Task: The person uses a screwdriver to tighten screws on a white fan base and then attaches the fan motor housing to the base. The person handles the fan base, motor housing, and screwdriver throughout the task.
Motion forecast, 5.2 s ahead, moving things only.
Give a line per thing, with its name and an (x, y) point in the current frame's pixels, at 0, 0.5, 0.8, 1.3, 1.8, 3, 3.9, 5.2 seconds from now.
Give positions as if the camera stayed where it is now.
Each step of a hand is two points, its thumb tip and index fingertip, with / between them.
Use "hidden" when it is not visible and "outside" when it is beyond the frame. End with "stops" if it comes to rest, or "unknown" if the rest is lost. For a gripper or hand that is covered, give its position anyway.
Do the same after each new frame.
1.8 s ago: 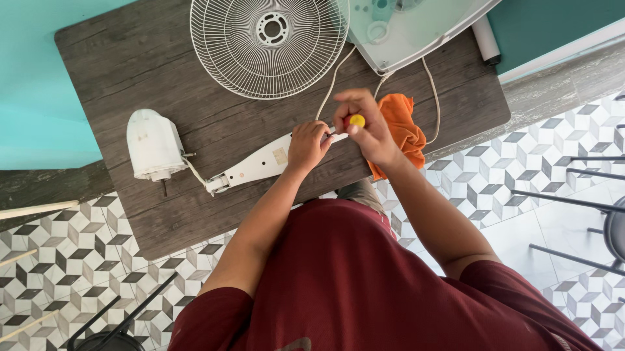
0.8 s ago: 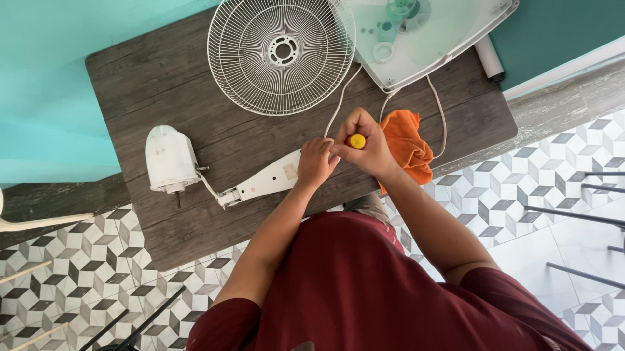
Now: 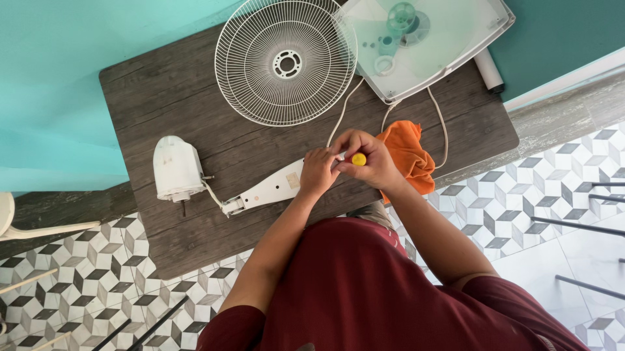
red screwdriver with yellow cap: (353, 160) (350, 158) (355, 157) (347, 154) (355, 152) (362, 157) (348, 157) (352, 147)
left hand: (341, 166)/(337, 158) (342, 165)/(338, 155) (341, 166)/(337, 159) (343, 163)/(336, 156) (342, 160)/(337, 155) (345, 159)/(340, 151) (345, 159)/(340, 150) (347, 154)/(341, 150)
right hand: (340, 169)/(351, 158) (354, 158)/(336, 156) (343, 168)/(356, 151) (355, 148)/(335, 148) (346, 156)/(352, 153) (366, 154)/(349, 161) (358, 156)/(348, 162) (357, 132)/(348, 136)

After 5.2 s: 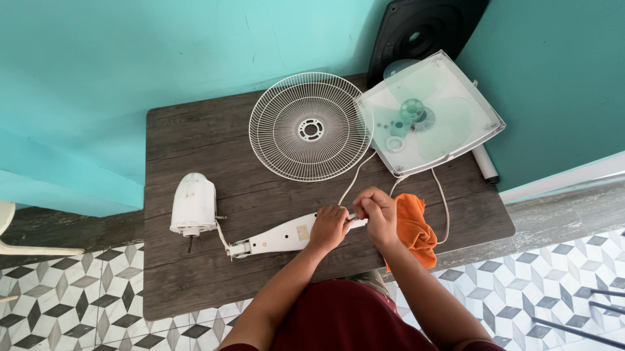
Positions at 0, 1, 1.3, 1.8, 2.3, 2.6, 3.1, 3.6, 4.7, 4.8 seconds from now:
red screwdriver with yellow cap: (359, 214) (377, 207) (368, 205) (361, 211) (365, 213) (362, 212) (374, 208) (366, 209) (367, 212) (363, 214)
right hand: (365, 201)/(357, 204) (362, 208)/(373, 196) (348, 208)/(350, 202) (367, 211)/(357, 201) (355, 220)/(369, 204) (364, 225)/(347, 212) (357, 212)/(377, 203) (367, 217)/(357, 195) (356, 211)/(358, 201) (365, 219)/(355, 202)

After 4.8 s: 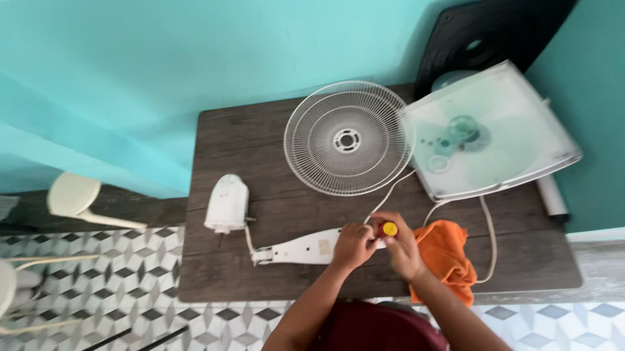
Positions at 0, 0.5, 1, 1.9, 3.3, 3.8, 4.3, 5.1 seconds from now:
right hand: (383, 237)/(375, 218) (364, 233)/(382, 224) (383, 227)/(377, 203) (362, 230)/(374, 221) (368, 243)/(369, 225) (361, 238)/(376, 225) (375, 246)/(371, 229) (384, 244)/(375, 217)

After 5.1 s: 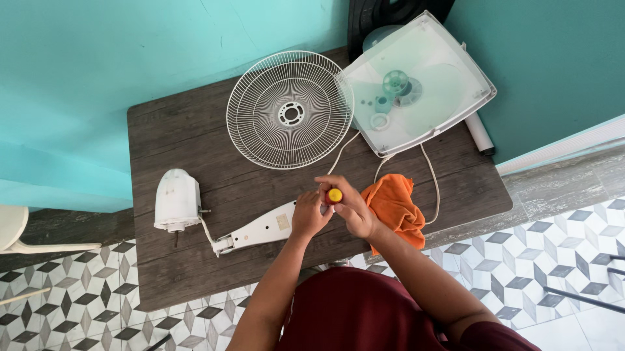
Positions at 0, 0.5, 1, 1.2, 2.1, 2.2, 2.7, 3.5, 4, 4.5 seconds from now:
red screwdriver with yellow cap: (331, 198) (334, 198) (329, 202) (332, 203) (343, 194) (342, 198) (348, 198) (345, 202) (340, 203) (355, 190)
right hand: (336, 207)/(322, 183) (322, 205)/(337, 192) (332, 207)/(315, 190) (330, 212)/(324, 195) (347, 199)/(338, 186) (338, 203)/(338, 189) (331, 202)/(347, 189) (337, 212)/(351, 195) (343, 210)/(329, 190) (343, 192)/(357, 181)

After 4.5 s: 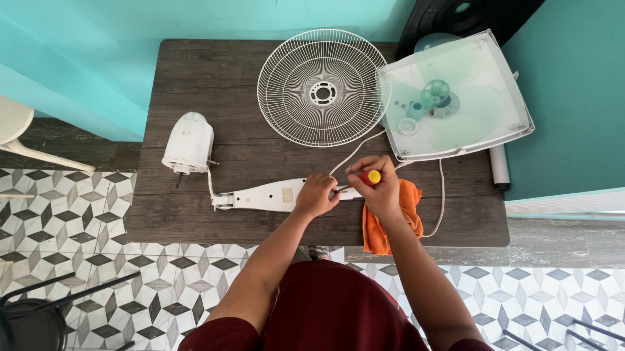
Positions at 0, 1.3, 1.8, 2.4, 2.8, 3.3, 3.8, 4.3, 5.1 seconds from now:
red screwdriver with yellow cap: (363, 179) (340, 163) (344, 168) (346, 156) (356, 155) (343, 123) (320, 119) (316, 114) (311, 124)
left hand: (338, 194)/(333, 189) (339, 195)/(333, 189) (336, 195)/(333, 187) (338, 195)/(333, 190) (337, 199)/(334, 189) (337, 197)/(334, 183) (337, 197)/(335, 180) (328, 208)/(324, 175) (315, 214)/(311, 177)
right hand: (351, 178)/(368, 171) (341, 191)/(339, 166) (329, 188)/(348, 177) (344, 186)/(338, 160) (335, 184)/(349, 172) (350, 178)/(352, 148) (331, 179)/(352, 169) (336, 179)/(352, 162) (329, 175)/(348, 174)

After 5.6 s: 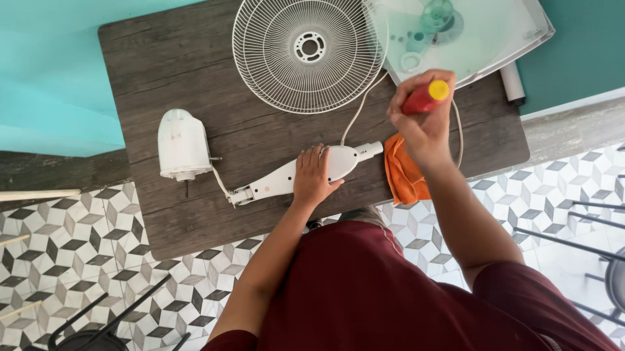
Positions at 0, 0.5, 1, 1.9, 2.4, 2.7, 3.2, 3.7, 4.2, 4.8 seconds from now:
red screwdriver with yellow cap: (416, 103) (258, 138) (256, 142) (277, 163) (277, 163) (277, 163) (298, 159) (290, 140) (288, 125) (198, 62)
left hand: (341, 181)/(328, 147) (321, 197)/(317, 195) (296, 210)/(291, 212) (298, 165)/(285, 147) (342, 159)/(325, 130) (311, 138)/(295, 112) (274, 169)/(261, 149) (262, 153)/(266, 144) (256, 141)/(263, 132) (217, 97)/(207, 92)
right hand: (396, 115)/(421, 89) (253, 152)/(237, 146) (251, 149)/(237, 142) (334, 113)/(282, 118) (330, 124)/(312, 120) (337, 153)/(308, 146) (331, 144)/(324, 142) (329, 138)/(322, 133) (331, 138)/(325, 123) (323, 131)/(317, 121)

